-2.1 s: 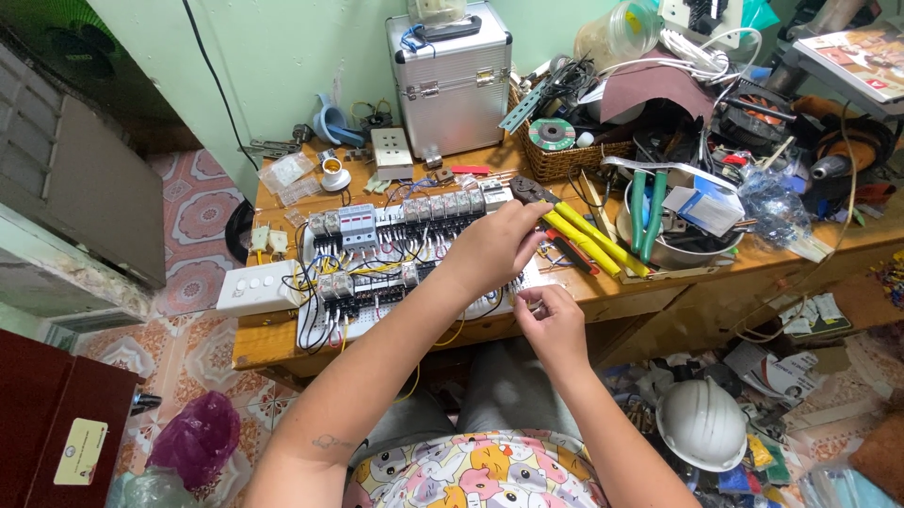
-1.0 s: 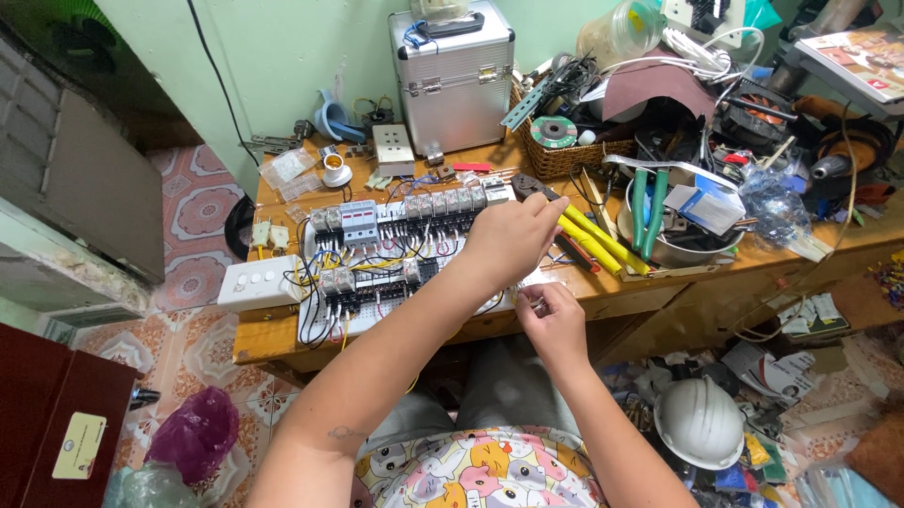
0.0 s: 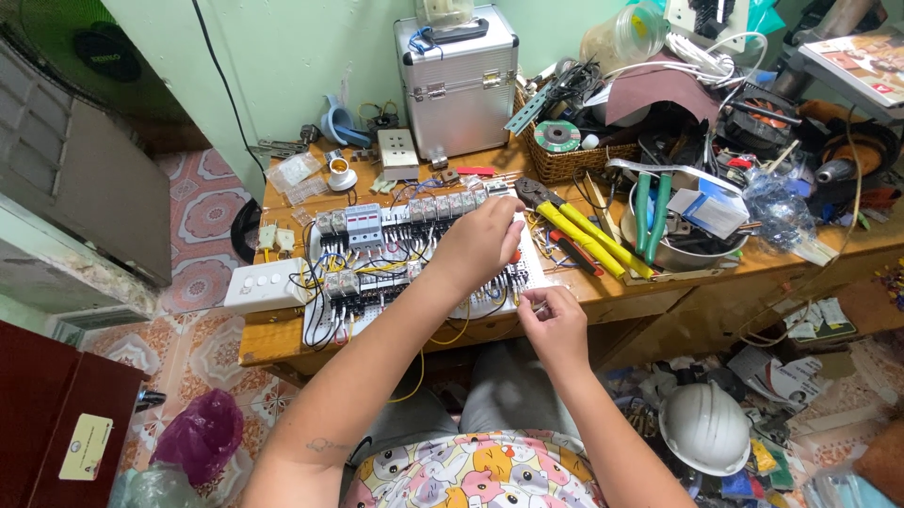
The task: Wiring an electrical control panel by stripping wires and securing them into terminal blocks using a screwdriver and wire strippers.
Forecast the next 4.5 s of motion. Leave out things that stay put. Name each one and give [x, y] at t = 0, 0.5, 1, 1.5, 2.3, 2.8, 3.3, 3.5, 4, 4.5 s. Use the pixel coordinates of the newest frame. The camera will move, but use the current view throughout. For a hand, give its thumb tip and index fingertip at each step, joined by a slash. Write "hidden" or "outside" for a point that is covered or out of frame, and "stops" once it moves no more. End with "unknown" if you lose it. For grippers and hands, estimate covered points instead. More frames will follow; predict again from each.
blue and orange screwdriver: [510, 243] [522, 246] [535, 249] [530, 236] hidden hidden hidden hidden [531, 242] [532, 243]
left hand: [521, 222]/[522, 206] [536, 233]/[550, 209] [560, 240]/[533, 229] [543, 230]/[528, 216] [535, 231]/[527, 224] [538, 231]/[522, 230] [531, 242]/[543, 186] [532, 232]/[543, 192] [540, 234]/[547, 193] [546, 236]/[541, 215]

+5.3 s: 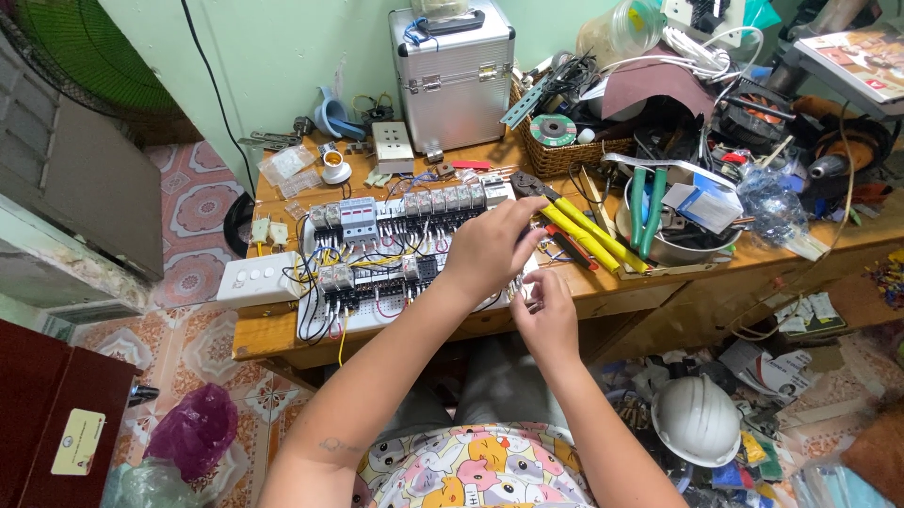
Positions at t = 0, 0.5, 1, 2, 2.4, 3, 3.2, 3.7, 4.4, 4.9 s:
blue and orange screwdriver: [518, 240] [498, 237] [508, 240] [525, 239] [522, 243] hidden hidden hidden [503, 240] [454, 287]
left hand: [542, 233]/[545, 203] [518, 229]/[517, 208] [528, 236]/[529, 211] [540, 230]/[521, 215] [539, 235]/[520, 225] [533, 237]/[532, 220] [531, 231]/[521, 226] [531, 238]/[530, 219] [510, 227]/[503, 221] [433, 273]/[436, 276]
right hand: [517, 297]/[526, 283] [507, 306]/[516, 296] [510, 303]/[519, 303] [512, 306]/[516, 304] [509, 305]/[516, 304] [509, 307]/[514, 306] [509, 308]/[515, 307] [509, 308]/[515, 308] [542, 262]/[546, 259] [540, 255]/[542, 254]

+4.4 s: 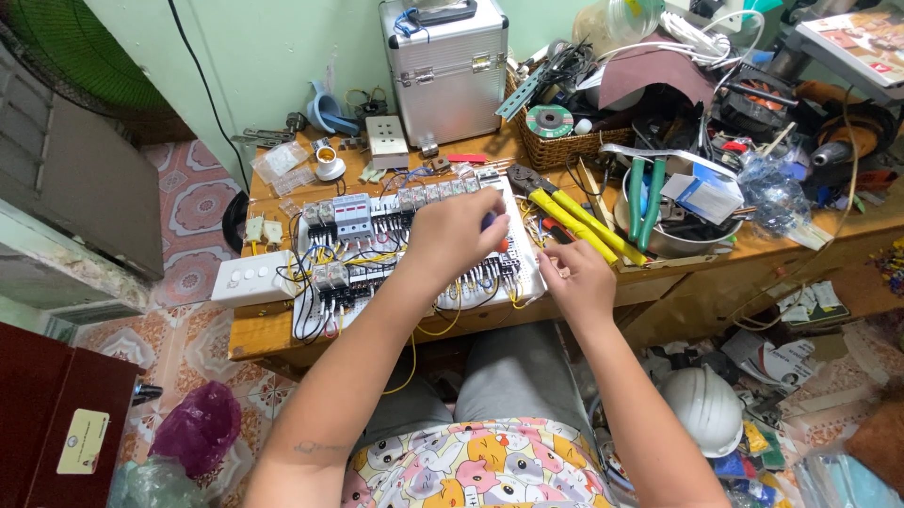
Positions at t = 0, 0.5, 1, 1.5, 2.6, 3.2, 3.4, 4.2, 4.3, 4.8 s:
blue and orange screwdriver: [499, 236] [449, 284] [441, 280] [482, 257] [515, 245] [513, 251] [508, 248] [517, 248] stops
left hand: [505, 222]/[498, 216] [428, 271]/[431, 273] [426, 281]/[406, 262] [475, 253]/[467, 223] [521, 243]/[528, 211] [518, 251]/[544, 228] [517, 247]/[531, 220] [523, 231]/[515, 227] [523, 227]/[513, 227] [518, 246]/[517, 231]
right hand: [539, 256]/[543, 253] [538, 249]/[540, 248] [530, 291]/[536, 270] [517, 300]/[512, 289] [512, 309]/[508, 299] [511, 310]/[510, 301] [510, 310]/[509, 300] [510, 308]/[507, 299] [510, 309]/[507, 300] [516, 281]/[521, 263]

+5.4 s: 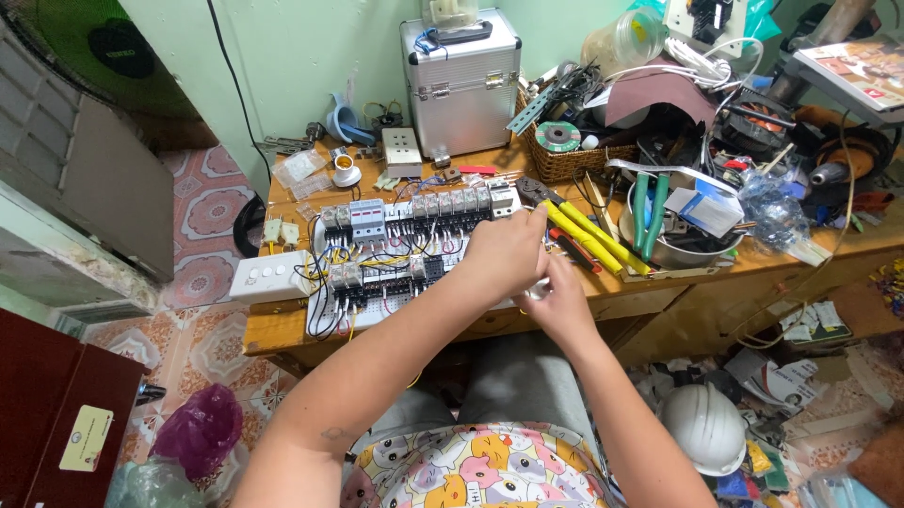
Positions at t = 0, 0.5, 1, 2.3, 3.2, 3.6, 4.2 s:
left hand: [538, 246]/[539, 212] [541, 238]/[528, 235] [545, 246]/[547, 237] [529, 238]/[524, 233] [542, 259]/[542, 237] [543, 249]/[545, 244] [538, 240]/[533, 239]
right hand: [513, 293]/[532, 275] [517, 303]/[533, 271] [517, 304]/[519, 299] stops

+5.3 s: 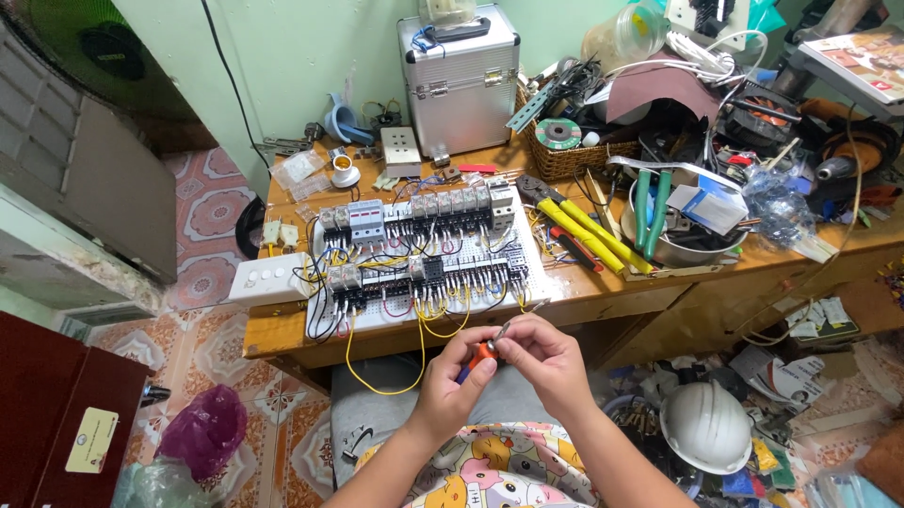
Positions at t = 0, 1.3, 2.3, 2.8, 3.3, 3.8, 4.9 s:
blue and orange screwdriver: [480, 354] [484, 367] [437, 344] [417, 340] [426, 347] [426, 349] [443, 360]
yellow-handled crimping tool: [576, 224] [568, 216] [560, 285] [513, 367] [525, 368] [524, 369] [549, 379]
left hand: [492, 362]/[497, 334] [496, 366]/[497, 365] [450, 339]/[449, 336] [432, 334]/[430, 330] [442, 345]/[436, 336] [444, 347]/[438, 338] [448, 366]/[450, 369]
right hand: [501, 346]/[501, 343] [567, 235]/[581, 211] [565, 333]/[562, 315] [528, 412]/[530, 402] [542, 422]/[543, 404] [541, 422]/[548, 383] [563, 422]/[541, 354]

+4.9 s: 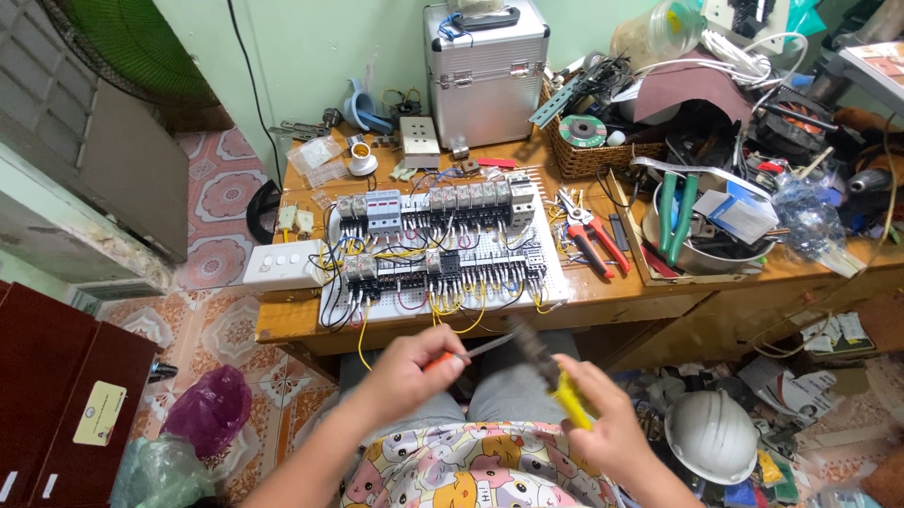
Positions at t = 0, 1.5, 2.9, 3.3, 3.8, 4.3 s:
blue and orange screwdriver: [455, 358] [463, 341] [460, 353] [446, 370] [419, 367] [367, 338]
yellow-handled crimping tool: [561, 384] [600, 375] [584, 383] [568, 403] [575, 419] [618, 247]
left hand: [459, 365]/[461, 368] [452, 353]/[454, 354] [478, 360]/[480, 353] [464, 364]/[465, 368] [433, 363]/[434, 383] [373, 327]/[385, 360]
right hand: [572, 427]/[553, 357] [593, 418]/[570, 353] [583, 427]/[561, 366] [596, 450]/[554, 391] [623, 494]/[561, 398] [603, 283]/[631, 236]

